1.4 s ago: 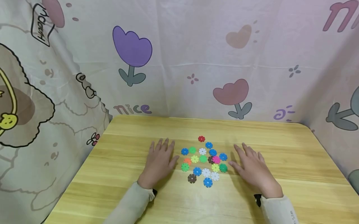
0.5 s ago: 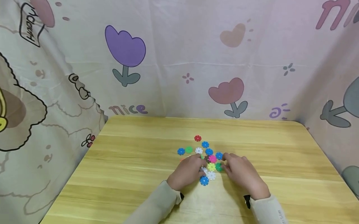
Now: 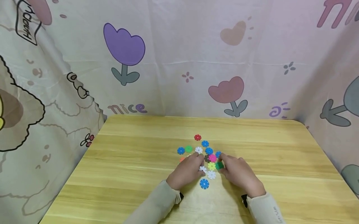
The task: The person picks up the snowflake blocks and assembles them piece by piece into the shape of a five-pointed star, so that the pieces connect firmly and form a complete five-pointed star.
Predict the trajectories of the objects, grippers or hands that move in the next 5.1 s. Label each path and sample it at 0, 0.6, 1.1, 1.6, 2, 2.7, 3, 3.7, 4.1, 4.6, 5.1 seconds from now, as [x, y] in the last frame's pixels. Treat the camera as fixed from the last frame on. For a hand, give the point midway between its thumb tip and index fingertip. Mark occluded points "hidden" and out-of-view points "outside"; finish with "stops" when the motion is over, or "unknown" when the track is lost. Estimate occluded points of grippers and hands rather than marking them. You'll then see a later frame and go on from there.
white snowflake block: [203, 169] [202, 170] [201, 162] [200, 160] [200, 163] [199, 165] [199, 164] [197, 161] [197, 160] [195, 158] [192, 156]
dark green snowflake block: [219, 166] [219, 166] [217, 159] [209, 156] [205, 157] [203, 158] [202, 156] [196, 153] [192, 152] [191, 150] [189, 147]
left hand: [201, 173] [200, 171] [197, 162] [197, 160] [197, 162] [196, 164] [194, 163] [193, 161] [190, 161] [189, 159] [187, 156]
right hand: [216, 168] [216, 170] [215, 164] [208, 161] [205, 161] [202, 161] [205, 154] [208, 168] stops

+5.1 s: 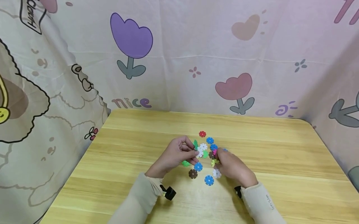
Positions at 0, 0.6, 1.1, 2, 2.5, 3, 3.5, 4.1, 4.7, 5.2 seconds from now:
white snowflake block: [199, 153] [201, 155] [202, 155] [205, 155] [205, 156] [189, 159] [180, 189] [184, 192] stops
dark green snowflake block: [196, 144] [199, 145] [204, 146] [207, 147] [208, 148] [197, 158] [185, 196] [189, 197] stops
yellow snowflake block: [214, 162] [215, 157] [211, 151] [212, 151] [211, 152] [195, 176] [179, 199] [183, 200] stops
left hand: [193, 153] [195, 153] [198, 153] [201, 153] [201, 153] [189, 157] [181, 187] [184, 185] [191, 160] [195, 156]
right hand: [213, 165] [213, 162] [209, 157] [209, 157] [208, 158] [212, 156] [214, 154] [217, 158] [207, 179] [205, 184]

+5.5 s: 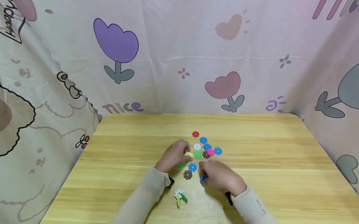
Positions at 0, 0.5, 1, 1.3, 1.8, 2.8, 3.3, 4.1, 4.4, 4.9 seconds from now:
yellow snowflake block: [190, 154] [190, 154] [196, 161] [194, 161] [194, 163] [195, 163] [195, 161] [195, 159] [194, 159] [192, 157]
blue snowflake block: [203, 179] [203, 169] [207, 151] [202, 154] [200, 156] [201, 155] [198, 153] [194, 150] [193, 149] [192, 147]
white snowflake block: [210, 174] [210, 174] [210, 174] [210, 174] [210, 174] [210, 174] [210, 174] [209, 173] [208, 173] [205, 155]
right hand: [199, 183] [202, 172] [203, 158] [200, 159] [198, 160] [197, 155] [207, 171] [208, 176] [207, 176] [203, 159]

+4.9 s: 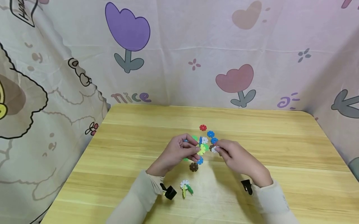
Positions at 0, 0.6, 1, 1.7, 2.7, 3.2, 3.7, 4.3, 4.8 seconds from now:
yellow snowflake block: [201, 151] [202, 149] [203, 151] [202, 152] [203, 158] [202, 188] [200, 195] stops
blue snowflake block: [201, 141] [204, 141] [204, 143] [206, 145] [209, 152] [207, 184] [207, 191] stops
white snowflake block: [215, 149] [211, 146] [211, 147] [209, 150] [211, 158] [209, 191] [208, 198] [204, 200] [204, 200]
left hand: [196, 149] [197, 147] [198, 149] [199, 150] [200, 153] [182, 143] stops
right hand: [211, 153] [208, 150] [207, 151] [207, 154] [208, 156] [209, 187] [209, 196] [210, 192] [216, 158]

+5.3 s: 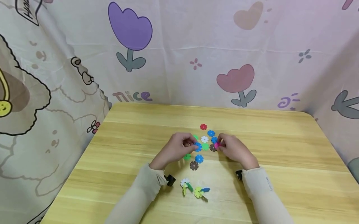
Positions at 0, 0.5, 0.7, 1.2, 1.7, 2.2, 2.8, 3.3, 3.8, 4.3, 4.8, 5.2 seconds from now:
blue snowflake block: [198, 147] [198, 147] [195, 145] [201, 146] [202, 146] [203, 146] [205, 148] [206, 150] [201, 151] [199, 152] [199, 150] [200, 148]
pink snowflake block: [217, 146] [217, 149] [218, 146] [210, 143] [210, 142] [209, 143] [210, 143] [210, 144] [205, 143] [203, 143] [201, 141] [198, 140]
blue snowflake block: [226, 145] [226, 145] [226, 145] [226, 145] [226, 145] [226, 145] [226, 145] [226, 145] [226, 145] [225, 145] [224, 147] [212, 141]
left hand: [195, 148] [195, 148] [192, 145] [196, 145] [197, 146] [198, 147] [200, 149] [206, 149] [202, 148] [200, 145] [198, 143] [196, 143]
right hand: [215, 147] [216, 152] [216, 149] [207, 149] [207, 147] [206, 148] [207, 147] [208, 147] [221, 142] [221, 146] [222, 149] [211, 146]

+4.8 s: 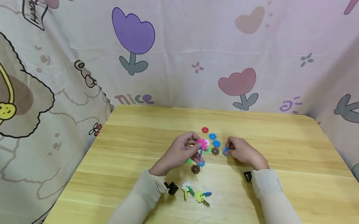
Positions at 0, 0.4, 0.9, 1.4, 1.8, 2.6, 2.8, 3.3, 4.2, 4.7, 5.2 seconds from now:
blue snowflake block: [201, 153] [202, 151] [202, 149] [205, 150] [206, 152] [205, 155] [205, 158] [210, 167] [220, 189] [221, 196] [220, 196]
pink snowflake block: [203, 144] [200, 143] [199, 141] [201, 142] [202, 143] [203, 145] [204, 149] [209, 159] [220, 181] [222, 188] [222, 187]
blue snowflake block: [226, 151] [214, 144] [208, 144] [210, 144] [209, 147] [210, 149] [212, 154] [217, 164] [227, 185] [228, 194] [228, 194]
left hand: [200, 146] [197, 146] [197, 143] [198, 145] [198, 147] [199, 149] [201, 152] [207, 161] [182, 149] [184, 160] [184, 163]
right hand: [224, 152] [212, 150] [206, 150] [207, 150] [206, 152] [205, 156] [208, 152] [209, 158] [219, 180] [221, 187] [221, 186]

